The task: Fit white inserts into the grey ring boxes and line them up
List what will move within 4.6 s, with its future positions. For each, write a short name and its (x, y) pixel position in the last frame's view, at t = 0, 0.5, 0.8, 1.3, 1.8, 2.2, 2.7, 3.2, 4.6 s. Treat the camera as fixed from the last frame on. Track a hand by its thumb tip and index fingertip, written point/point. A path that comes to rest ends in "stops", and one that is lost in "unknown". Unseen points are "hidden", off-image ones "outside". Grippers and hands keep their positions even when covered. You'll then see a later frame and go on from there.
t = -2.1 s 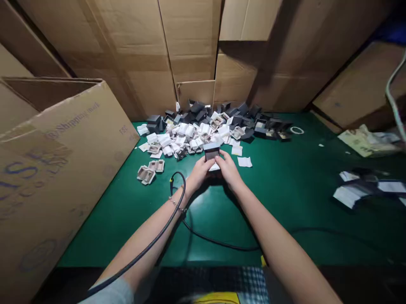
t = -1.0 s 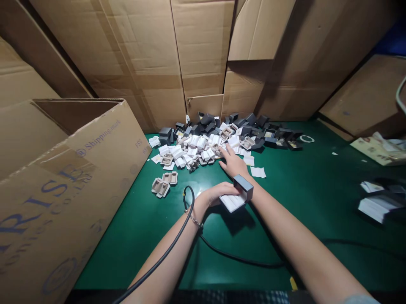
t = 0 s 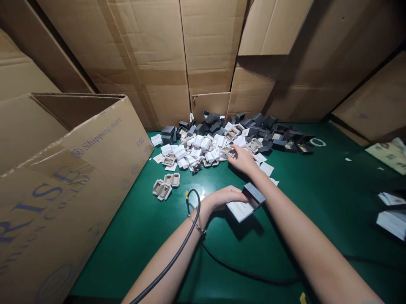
grey ring box: (249, 201) (248, 201) (248, 200) (247, 200) (243, 195) (243, 195) (236, 186) (234, 182) (234, 180)
white folded lid insert: hidden hidden hidden hidden (241, 146) (248, 158) (256, 167) (254, 171) (249, 171)
white moulded tray insert: (231, 154) (234, 165) stops
left hand: (249, 201)/(251, 206) (250, 200)/(246, 205) (249, 200)/(245, 205) (250, 199)/(248, 204) (246, 196)/(249, 197) (247, 195)/(249, 195) (242, 186)/(243, 185) (240, 178)/(240, 178) (237, 184)/(234, 169)
right hand: (230, 156)/(229, 146) (227, 161)/(236, 162) (230, 149)/(225, 150) (227, 147)/(225, 148) (245, 153)/(242, 152) (259, 162)/(252, 160) (257, 166)/(258, 172) (253, 171)/(255, 177) (252, 172)/(254, 180)

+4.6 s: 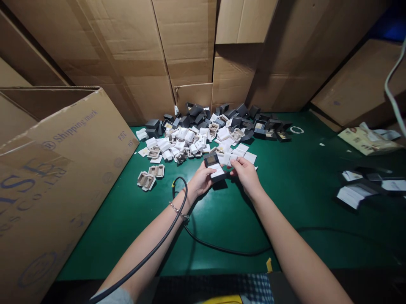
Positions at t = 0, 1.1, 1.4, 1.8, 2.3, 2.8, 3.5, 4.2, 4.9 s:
grey ring box: (215, 168) (219, 171) (220, 170) (220, 170) (220, 168) (221, 168) (223, 173) stops
white folded lid insert: (227, 159) (219, 161) (219, 162) (218, 163) (219, 163) (220, 165) (222, 169) hidden hidden
left hand: (217, 171)/(216, 158) (218, 172)/(218, 160) (220, 174)/(219, 161) (221, 174)/(220, 160) (223, 173)/(221, 160) (224, 176)/(222, 163) (224, 180)/(226, 165) (224, 181)/(229, 169) (226, 178)/(225, 163)
right hand: (229, 159)/(232, 166) (224, 165)/(223, 169) (223, 165)/(222, 167) (223, 164)/(221, 166) (222, 167)/(222, 168) (223, 166)/(224, 173) (223, 167)/(220, 163) (227, 170)/(225, 169) (221, 168)/(219, 168)

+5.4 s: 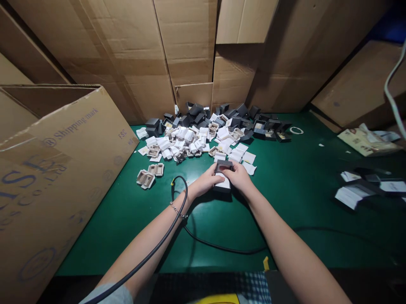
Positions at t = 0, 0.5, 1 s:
grey ring box: (223, 176) (223, 175) (241, 166)
left hand: (223, 180)/(227, 166) (223, 180)/(227, 166) (223, 169)/(224, 165)
right hand: (222, 170)/(220, 167) (224, 167)/(220, 166) (241, 155)/(240, 155)

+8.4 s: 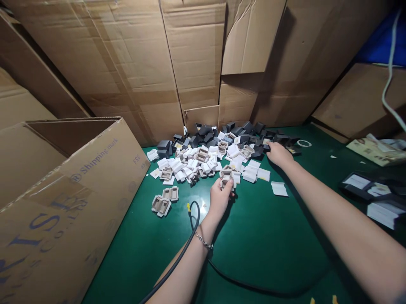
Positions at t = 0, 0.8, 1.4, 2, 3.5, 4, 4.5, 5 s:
grey ring box: (267, 147) (235, 200) (235, 201) (235, 201) (235, 196) (232, 193) (233, 190) (229, 198)
white folded lid insert: hidden hidden hidden hidden hidden (254, 177) (257, 181) (250, 184)
white moulded tray insert: (226, 177) (205, 183) (217, 184) (219, 182) hidden (216, 191) stops
left hand: (233, 179)/(230, 184) (198, 180)/(199, 174) (215, 181)/(219, 177) (217, 179)/(217, 172) (242, 207)/(234, 182) (234, 198)/(231, 179) (238, 191)/(222, 177) (218, 178)/(232, 181)
right hand: (268, 151)/(266, 143) (250, 192)/(236, 187) (247, 181)/(242, 176) (249, 180)/(245, 180) (240, 185)/(234, 179) (247, 180)/(248, 169) (259, 172)/(257, 175) (241, 187)/(245, 177)

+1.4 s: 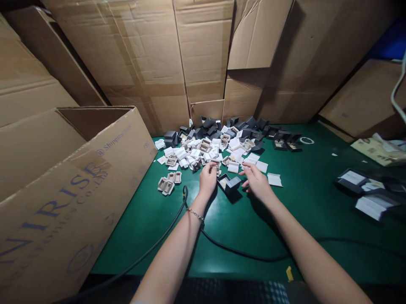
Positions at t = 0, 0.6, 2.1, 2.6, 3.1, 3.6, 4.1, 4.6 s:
grey ring box: (230, 185) (230, 185) (231, 182) (228, 179) (229, 176) (225, 183) (226, 186) (227, 189)
white folded lid insert: hidden hidden hidden (250, 166) (252, 170) (244, 171) (231, 181) (229, 185)
left hand: (214, 169)/(218, 165) (216, 167)/(216, 161) (236, 191)/(231, 170) (230, 184)/(228, 165) (234, 177)/(220, 165) (216, 165)/(229, 169) (221, 167)/(234, 171) (226, 169)/(236, 173)
right hand: (242, 169)/(240, 165) (244, 169)/(242, 170) (237, 173)/(231, 169) (243, 168)/(245, 160) (254, 162)/(253, 165) (236, 173)/(241, 165) (233, 183)/(227, 183) (230, 186)/(227, 189)

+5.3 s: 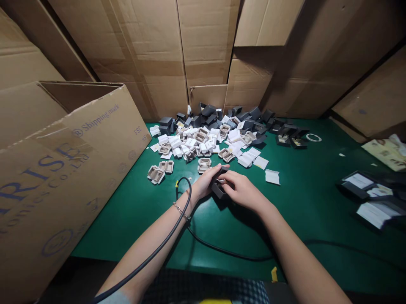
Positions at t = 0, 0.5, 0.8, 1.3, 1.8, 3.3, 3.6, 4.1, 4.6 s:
grey ring box: (218, 183) (216, 181) (211, 173) (220, 162) (218, 163) (215, 166) (220, 172) (222, 175) (226, 176)
white folded lid insert: (219, 181) (216, 180) (210, 174) (220, 165) (219, 168) (216, 168) (219, 170) hidden hidden
left hand: (221, 164)/(230, 166) (216, 161)/(228, 163) (204, 153)/(216, 154) (223, 170)/(224, 163) (222, 166)/(222, 164) (220, 174)/(218, 161) (223, 177)/(221, 165) (223, 181)/(224, 168) (222, 183)/(227, 170)
right hand: (224, 184)/(216, 185) (219, 187)/(216, 187) (216, 187)/(211, 182) (226, 177)/(219, 174) (225, 179)/(217, 178) (225, 174)/(221, 166) (224, 171)/(225, 171) (225, 173)/(228, 173) (225, 172)/(224, 168)

